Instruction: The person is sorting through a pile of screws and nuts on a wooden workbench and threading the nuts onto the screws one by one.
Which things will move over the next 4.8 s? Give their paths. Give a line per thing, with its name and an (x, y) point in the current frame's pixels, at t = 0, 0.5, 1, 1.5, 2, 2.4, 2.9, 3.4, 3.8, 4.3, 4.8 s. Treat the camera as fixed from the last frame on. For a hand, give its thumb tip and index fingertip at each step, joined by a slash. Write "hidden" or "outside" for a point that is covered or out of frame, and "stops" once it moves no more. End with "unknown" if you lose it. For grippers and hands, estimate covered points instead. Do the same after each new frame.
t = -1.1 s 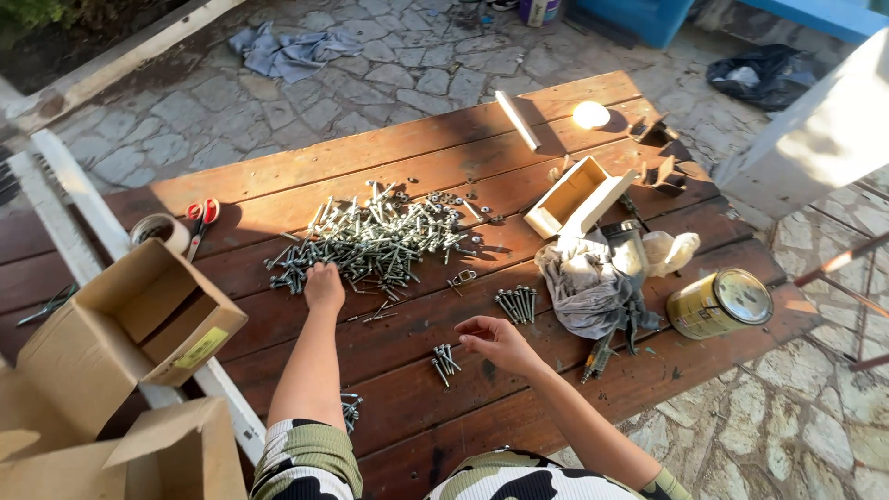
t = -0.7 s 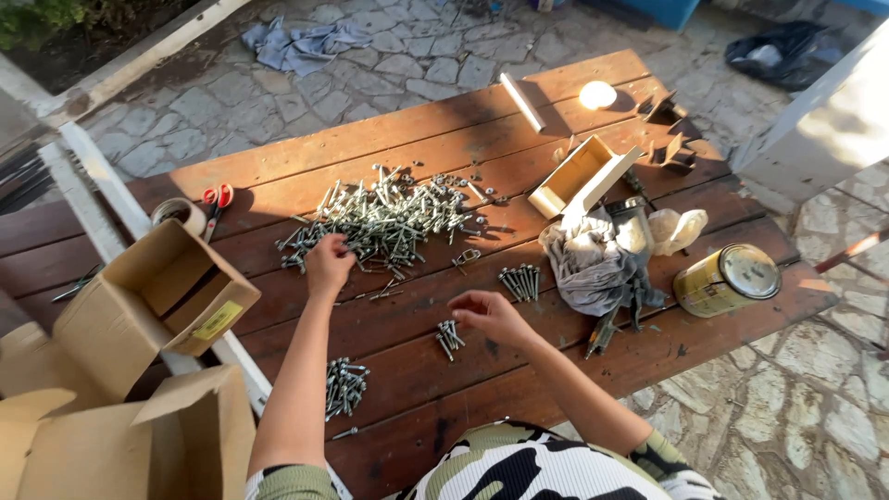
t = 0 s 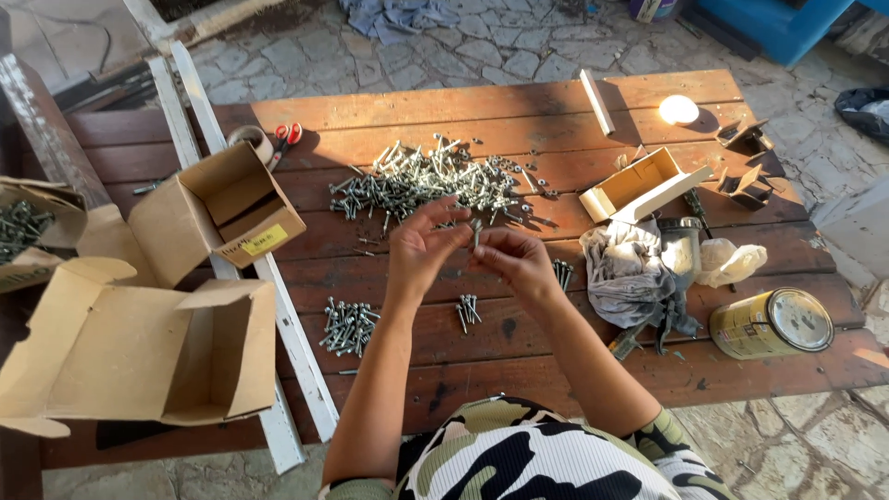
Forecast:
silver hex-head screw with washer: (476, 232) (494, 228) (480, 238) (438, 253) (442, 257) (441, 258) (420, 266) hidden hidden hidden hidden
silver hex-head screw with washer: hidden hidden hidden (419, 248) (433, 255) (433, 255) (409, 266) hidden hidden hidden hidden
left hand: (471, 233)/(457, 199) (406, 265)/(397, 254) (358, 324)/(351, 319) (411, 240)/(406, 233) (427, 245)/(424, 239) (430, 253)/(425, 246) (423, 273)/(411, 256) (362, 335)/(364, 325) (361, 274)/(353, 268) (358, 206)/(349, 215) (388, 216)/(386, 211)
right hand: (475, 249)/(474, 238) (492, 248)/(491, 230) (479, 258)/(477, 243) (439, 273)/(440, 261) (448, 270)/(448, 257) (441, 274)/(440, 260) (420, 283)/(420, 272) (408, 304)/(403, 292) (452, 285)/(450, 273) (501, 305)/(498, 296) (455, 288)/(453, 275)

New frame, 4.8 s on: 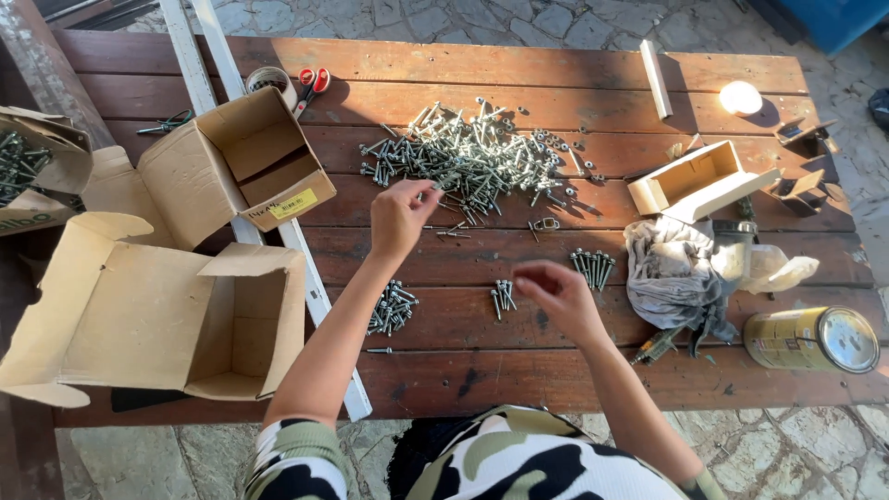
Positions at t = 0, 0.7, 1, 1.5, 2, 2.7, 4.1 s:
silver hex-head screw with washer: (435, 187) (544, 250) (590, 229) (458, 300) (380, 319) hidden hidden
left hand: (441, 195)/(439, 189) (455, 307)/(448, 289) (401, 327)/(388, 316) (464, 302)/(455, 289) (385, 320)/(381, 315) (385, 182)/(375, 182) (481, 286)/(474, 260)
right hand: (517, 285)/(514, 271) (542, 257)/(541, 249) (592, 245)/(583, 230) (469, 309)/(464, 299) (483, 295)/(476, 288) (536, 274)/(531, 266) (484, 283)/(478, 273)

